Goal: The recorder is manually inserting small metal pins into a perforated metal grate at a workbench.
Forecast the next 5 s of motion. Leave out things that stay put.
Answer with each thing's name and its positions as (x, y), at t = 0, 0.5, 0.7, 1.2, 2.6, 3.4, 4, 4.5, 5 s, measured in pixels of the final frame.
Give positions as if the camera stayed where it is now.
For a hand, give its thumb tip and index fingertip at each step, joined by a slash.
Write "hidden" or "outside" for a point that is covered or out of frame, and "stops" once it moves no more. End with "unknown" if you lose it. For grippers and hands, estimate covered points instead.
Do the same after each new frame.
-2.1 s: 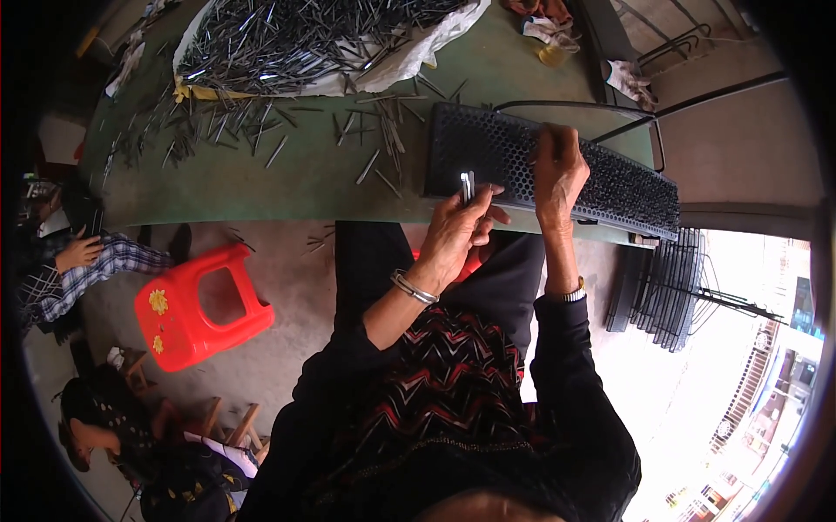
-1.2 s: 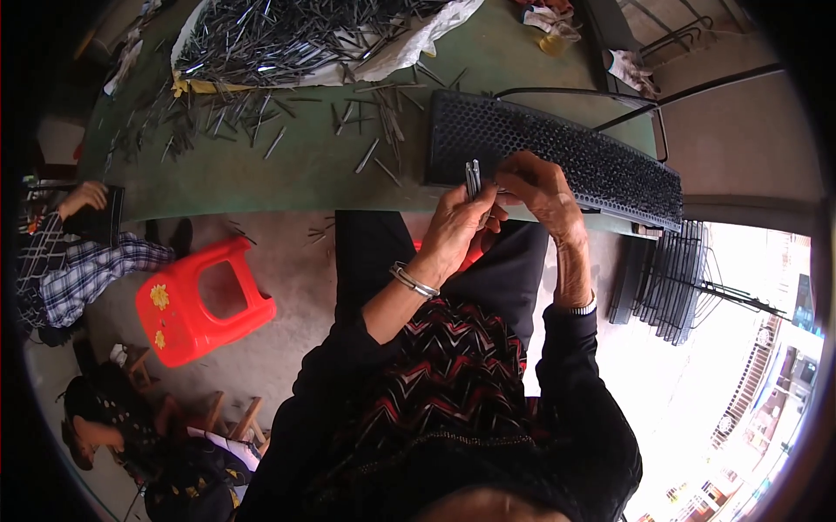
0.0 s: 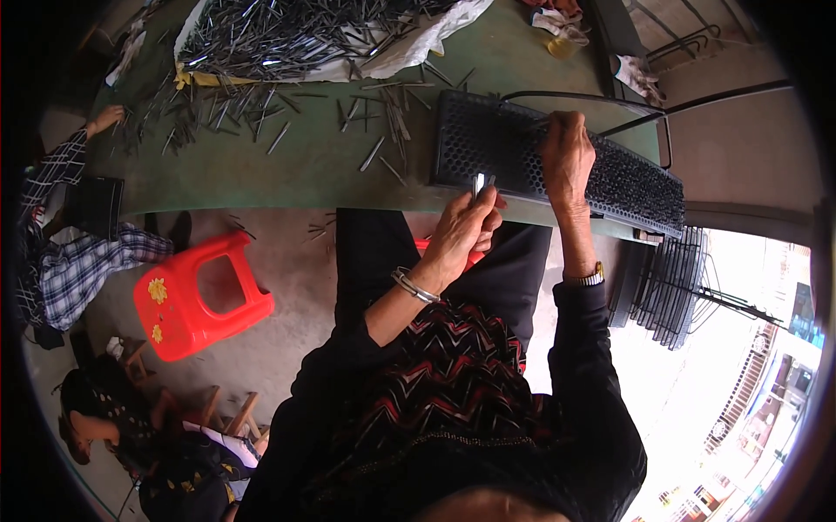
small bunch of metal pins: (481, 187) (477, 186) (481, 185) (478, 192) (480, 192) (490, 195) (491, 196) (493, 198) (497, 201)
left hand: (493, 186)/(501, 210) (493, 189)/(503, 207) (494, 186)/(506, 204) (495, 189)/(506, 208) (494, 189)/(507, 209) (508, 198)/(516, 218) (503, 191)/(515, 211) (505, 198)/(518, 218) (509, 205)/(524, 215)
right hand: (555, 119)/(561, 119) (536, 120)/(542, 119) (531, 121)/(534, 117) (538, 170)/(536, 164) (554, 173)/(553, 170) (521, 183)/(518, 174) (564, 142)/(567, 142) (542, 159)/(544, 149) (547, 181)/(543, 179)

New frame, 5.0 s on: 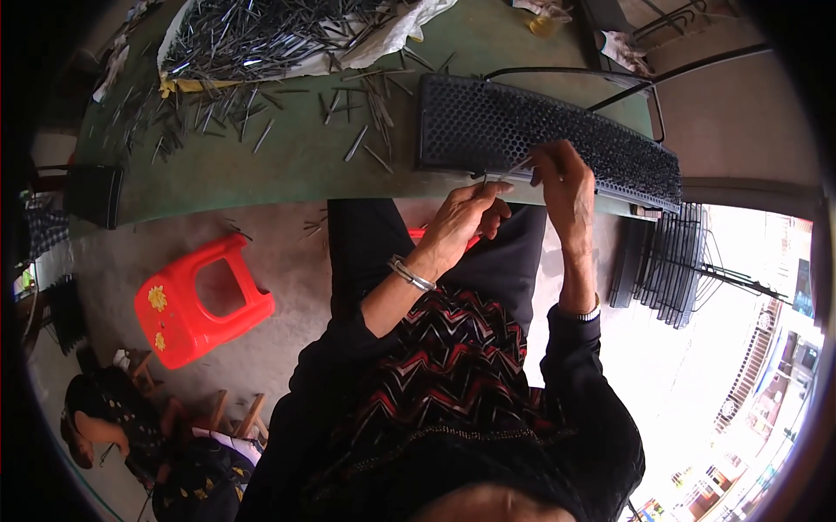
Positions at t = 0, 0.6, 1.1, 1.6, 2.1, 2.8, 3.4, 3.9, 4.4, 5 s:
small bunch of metal pins: (485, 181) (482, 194) (496, 194) hidden hidden hidden hidden hidden hidden hidden
left hand: (497, 184)/(514, 194) (490, 174)/(512, 181) (489, 164)/(520, 170) (490, 195)/(507, 203) (448, 169)/(471, 178) (294, 66)/(285, 47) (283, 35)/(273, 25) (278, 28)/(270, 29) (294, 34)/(284, 35) (306, 34)/(299, 33)
right hand: (535, 158)/(531, 156) (538, 134)/(538, 127) (507, 207)/(503, 186) (553, 143)/(551, 137) (539, 139)/(544, 129) (470, 174)/(470, 165) (470, 174)/(472, 172) (465, 173)/(465, 169) (467, 175)/(467, 171) (466, 157)/(465, 156)

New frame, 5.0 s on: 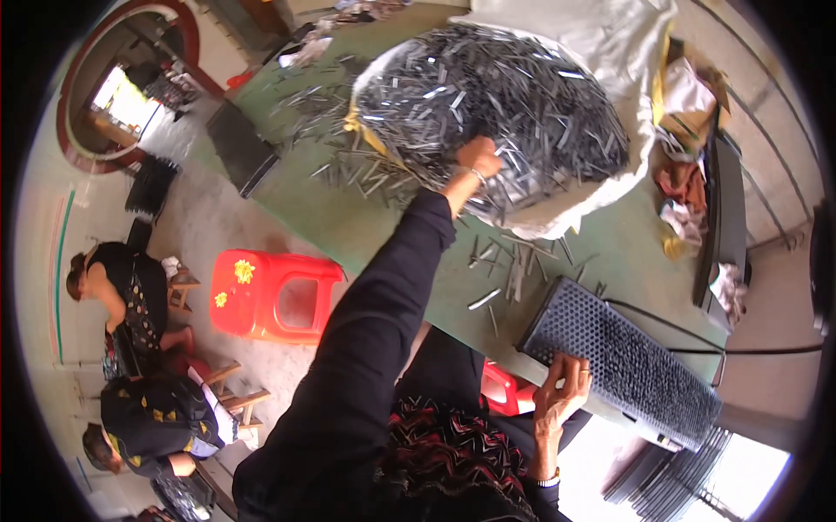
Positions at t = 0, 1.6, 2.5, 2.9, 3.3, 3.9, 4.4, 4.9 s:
thick bundle of metal pins: hidden (516, 188) (507, 210) (523, 206) (505, 199) (504, 203) (476, 200) (486, 199)
left hand: (499, 162)/(494, 156) (529, 175)/(533, 190) (525, 222)/(515, 211) (529, 214)/(519, 208) (494, 176)/(501, 184) (489, 166)/(495, 175) (471, 168)/(475, 172) (493, 196)/(489, 199)
right hand: (562, 361)/(562, 360) (522, 205)/(528, 192) (509, 186)/(508, 192) (556, 152)/(543, 164) (511, 158)/(526, 167) (526, 175)/(527, 177) (475, 251)/(515, 234) (508, 243)/(516, 239)

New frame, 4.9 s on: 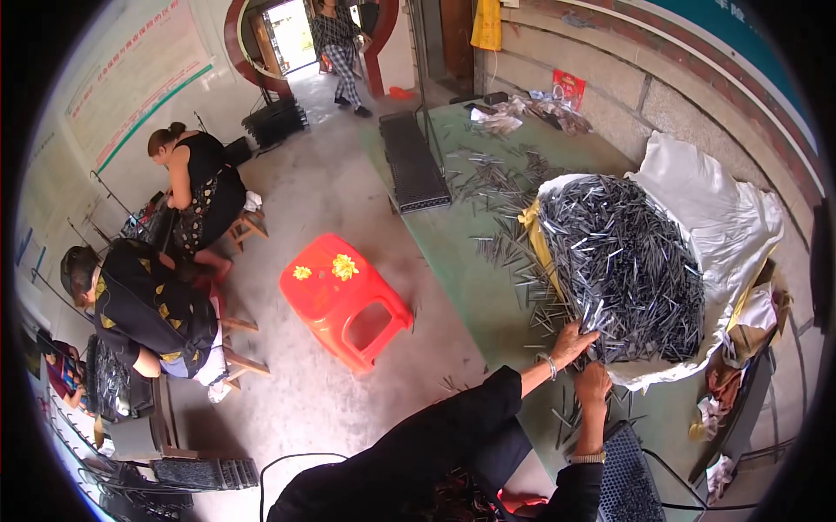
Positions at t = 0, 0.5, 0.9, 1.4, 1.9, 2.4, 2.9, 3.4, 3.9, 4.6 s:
thick bundle of metal pins: (590, 331) (583, 350) (588, 354) (574, 339) (564, 343) (561, 360) (569, 376) (590, 382) (594, 368) (581, 358)
left hand: (598, 332)/(592, 332) (596, 331)/(598, 336) (602, 343)/(603, 345) (592, 326)/(589, 328) (580, 331)/(577, 333) (580, 350)/(576, 354) (586, 370)/(581, 372) (597, 359)/(599, 362) (607, 347)/(607, 350) (599, 343)/(597, 342)
right hand: (580, 373)/(588, 372) (601, 351)/(610, 357) (607, 350)/(606, 343) (573, 393)/(606, 390) (555, 410)/(606, 389) (576, 399)/(595, 392) (590, 389)/(597, 385) (601, 367)/(605, 368) (606, 363)/(613, 352) (568, 388)/(594, 377)

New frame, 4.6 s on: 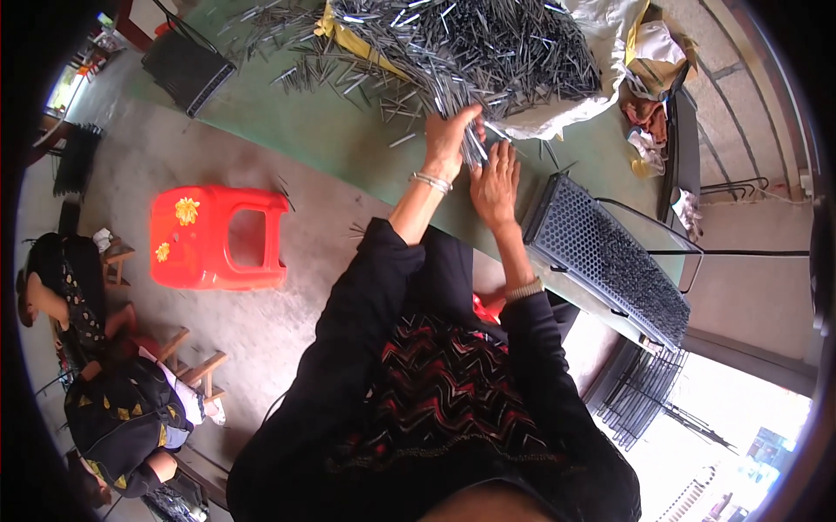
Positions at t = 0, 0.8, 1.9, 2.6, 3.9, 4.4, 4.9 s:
thick bundle of metal pins: (465, 130) (505, 145) (500, 135) (475, 139) (470, 130) (497, 151) (490, 158)
left hand: (477, 106)/(474, 106) (498, 158)/(492, 148) (509, 151)/(496, 147) (458, 108)/(484, 114) (484, 145)/(478, 141) (500, 167)/(495, 150) (496, 165)/(491, 152)
right hand: (473, 169)/(494, 145) (489, 139)/(502, 141) (537, 93)/(519, 98) (502, 102)/(491, 104) (480, 142)/(511, 120) (485, 142)/(497, 129) (483, 143)/(489, 132)

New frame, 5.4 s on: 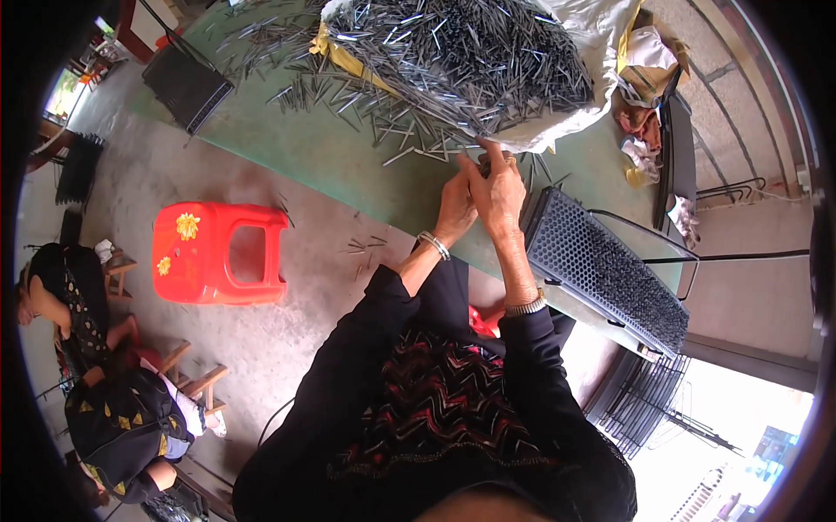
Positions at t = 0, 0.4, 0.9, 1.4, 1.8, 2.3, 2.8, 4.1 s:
thick bundle of metal pins: (482, 167) (476, 168) (456, 168) (450, 158) (440, 148) (453, 170) (462, 177) (429, 180)
left hand: (493, 186)/(488, 168) (489, 175)/(482, 173) (467, 151)/(475, 155) (461, 140)/(463, 142) (462, 143)/(457, 142) (472, 173)/(464, 166) (475, 180)/(465, 174) (442, 168)/(445, 166)
right hand: (470, 159)/(477, 153) (504, 133)/(506, 133) (474, 171)/(479, 161) (468, 199)/(467, 204) (507, 196)/(500, 190) (613, 221)/(609, 220) (585, 202)/(587, 201) (496, 204)/(502, 194)

